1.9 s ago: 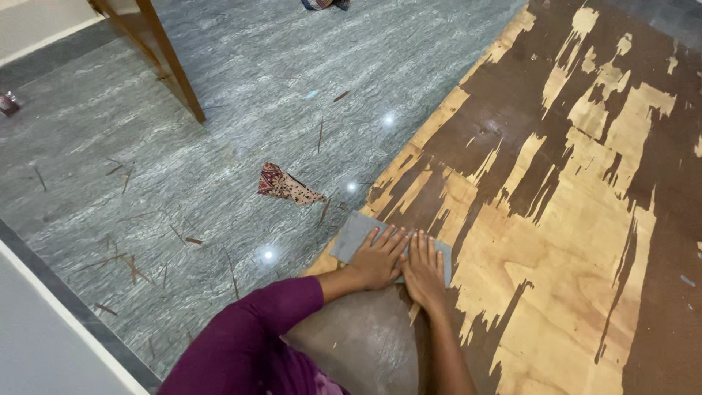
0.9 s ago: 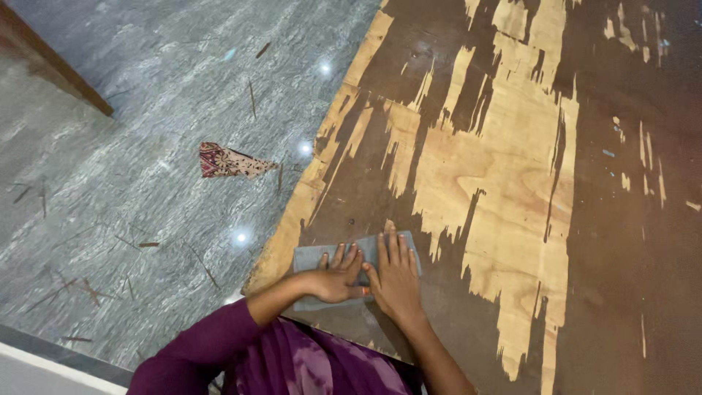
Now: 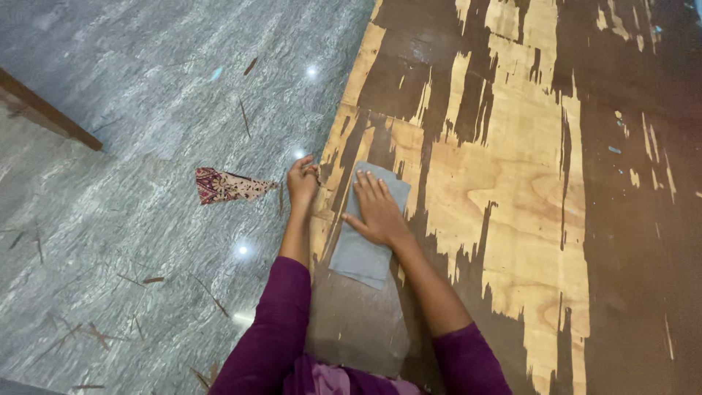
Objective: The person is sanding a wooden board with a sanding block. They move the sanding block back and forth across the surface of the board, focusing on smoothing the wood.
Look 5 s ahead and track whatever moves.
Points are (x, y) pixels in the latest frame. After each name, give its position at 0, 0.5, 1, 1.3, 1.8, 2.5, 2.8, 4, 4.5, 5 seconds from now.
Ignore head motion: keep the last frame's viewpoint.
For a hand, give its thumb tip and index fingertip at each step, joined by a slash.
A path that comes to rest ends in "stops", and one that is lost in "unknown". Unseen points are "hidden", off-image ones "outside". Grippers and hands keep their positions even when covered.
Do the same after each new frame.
folded gray sandpaper sheet: (371, 225) (376, 306) (389, 225) (377, 218) (372, 300) (375, 218) (364, 256) (377, 234) (360, 303) (368, 214)
left hand: (311, 169)/(312, 157) (318, 169)/(320, 161) (321, 166)/(319, 164) (321, 166)/(321, 162) (320, 166)/(319, 160) (319, 168)/(319, 164) (322, 163)/(319, 158) (338, 163)/(322, 150) (330, 158)/(326, 151) (323, 159)/(323, 155)
right hand: (344, 215)/(358, 181) (353, 289)/(371, 258) (361, 204)/(387, 180) (344, 207)/(361, 174) (334, 292)/(350, 249) (340, 207)/(359, 174) (328, 246)/(346, 209) (353, 212)/(377, 189) (328, 288)/(344, 252) (344, 195)/(361, 169)

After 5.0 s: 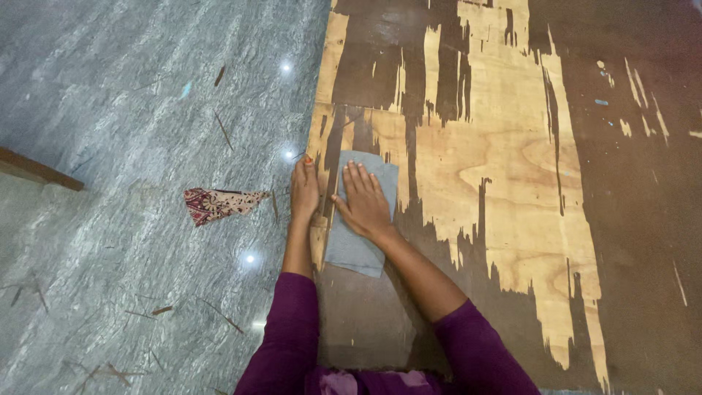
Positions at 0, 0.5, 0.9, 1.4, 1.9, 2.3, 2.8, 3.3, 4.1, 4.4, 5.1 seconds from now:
folded gray sandpaper sheet: (362, 213) (397, 262) (364, 307) (373, 208) (410, 263) (433, 292) (441, 314) (407, 323) (413, 299) (385, 308) (414, 260)
left hand: (307, 162)/(307, 157) (311, 160)/(309, 156) (312, 160)/(305, 155) (309, 155)/(324, 129) outside outside outside outside (406, 184)/(406, 165) (327, 156)/(339, 157) (314, 156)/(337, 161)
right hand: (334, 197)/(348, 167) (366, 247)/(384, 214) (326, 304)/(337, 258) (344, 194)/(362, 164) (374, 256)/(396, 221) (393, 290)/(418, 253) (399, 311)/(428, 274) (384, 337)/(373, 303) (373, 295)/(388, 250) (347, 320)/(352, 270) (380, 246)/(400, 212)

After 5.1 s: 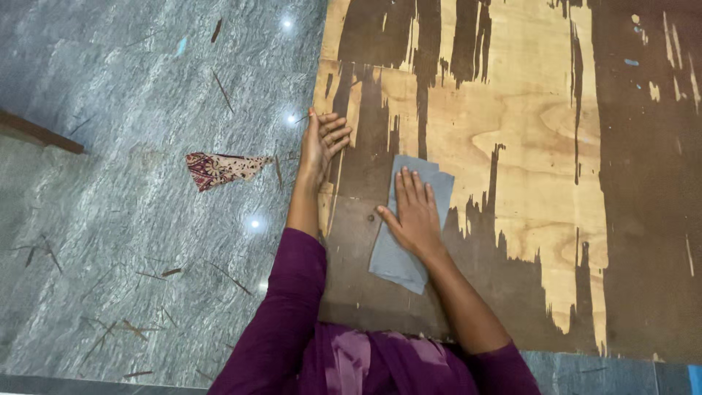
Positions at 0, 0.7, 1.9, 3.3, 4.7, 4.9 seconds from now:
folded gray sandpaper sheet: (411, 224) (360, 241) (363, 218) (393, 194) (403, 219) (406, 251)
left hand: (310, 113)/(335, 117) (320, 117)/(339, 120) (324, 121)/(338, 127) (372, 323)/(445, 281) (383, 384)/(407, 387) (285, 239)/(362, 205)
right hand: (378, 209)/(399, 174) (324, 245)/(331, 199) (326, 217)/(335, 175) (360, 182)/(379, 149) (369, 204)/(393, 167) (365, 242)/(392, 200)

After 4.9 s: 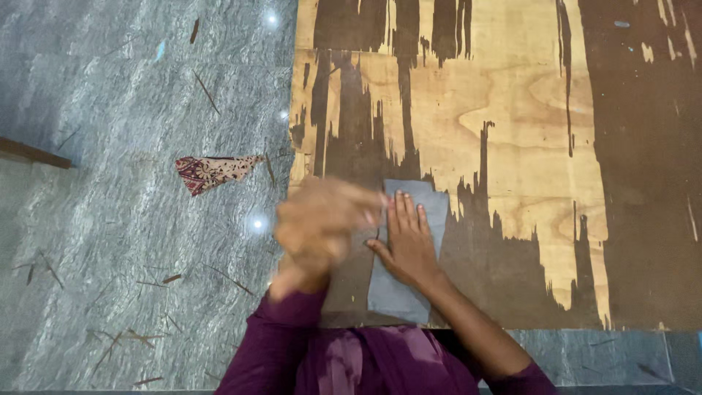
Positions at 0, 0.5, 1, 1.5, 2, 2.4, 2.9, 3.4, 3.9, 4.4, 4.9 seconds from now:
folded gray sandpaper sheet: (408, 251) (376, 185) (365, 135) (374, 254) (371, 139) (366, 199) (406, 255) (365, 212) (405, 272) (361, 189) (365, 177)
left hand: (276, 254)/(355, 212) (325, 135)/(292, 113) (324, 135)/(294, 107) (318, 127)/(292, 102) stops
right hand: (365, 244)/(390, 200) (340, 169)/(357, 134) (331, 118)/(352, 86) (340, 245)/(344, 204) (340, 123)/(359, 91) (328, 194)/(337, 153) (368, 242)/(382, 201) (325, 213)/(333, 168) (364, 273)/(378, 227) (321, 181)/(335, 138) (328, 162)/(357, 126)

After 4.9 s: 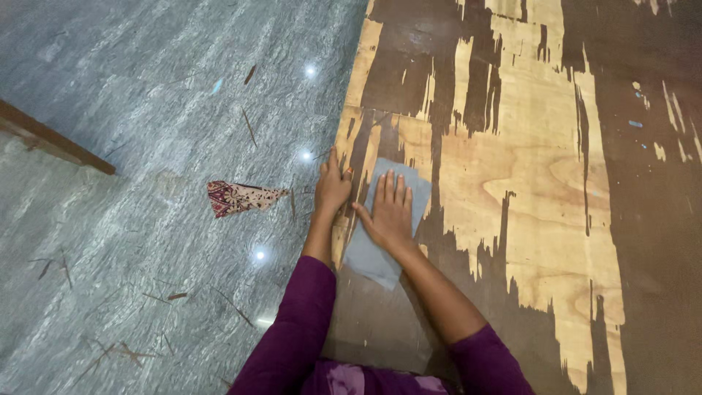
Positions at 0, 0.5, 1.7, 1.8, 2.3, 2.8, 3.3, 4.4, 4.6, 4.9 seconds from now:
folded gray sandpaper sheet: (387, 223) (433, 300) (416, 260) (407, 245) (394, 288) (417, 257) (395, 292) (385, 206) (385, 250) (415, 313)
right hand: (355, 204)/(385, 176) (399, 277)/(427, 243) (380, 244)/(401, 208) (372, 233)/(393, 196) (357, 292)/(366, 243) (382, 245)/(398, 208) (360, 297)/(367, 246) (359, 186)/(375, 159) (355, 234)/(367, 201) (382, 289)/(396, 254)

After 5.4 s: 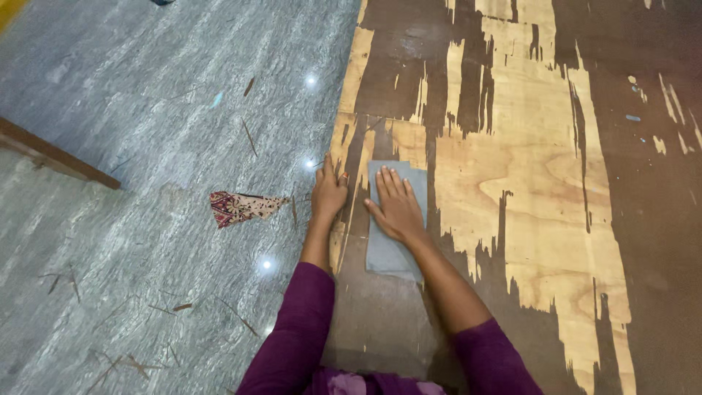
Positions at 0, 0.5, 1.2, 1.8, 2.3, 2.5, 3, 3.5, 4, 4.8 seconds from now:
folded gray sandpaper sheet: (397, 221) (373, 263) (411, 268) (400, 328) (384, 259) (385, 216) (422, 299) (423, 310) (408, 305) (385, 213)
left hand: (345, 175)/(325, 153) (345, 175)/(325, 153) (345, 176)/(325, 155) (344, 175)/(325, 155) (343, 178)/(323, 157) (343, 180)/(324, 159) (353, 186)/(343, 163) (412, 276)/(413, 257) (368, 316)/(384, 287) (375, 226)/(373, 199)
right hand: (367, 201)/(380, 172) (337, 250)/(349, 213) (375, 262)/(386, 221) (363, 342)/(364, 287) (348, 254)/(357, 213) (353, 203)/(366, 172) (387, 284)/(405, 246) (415, 279)/(417, 251) (421, 304)/(424, 277) (378, 222)/(384, 198)

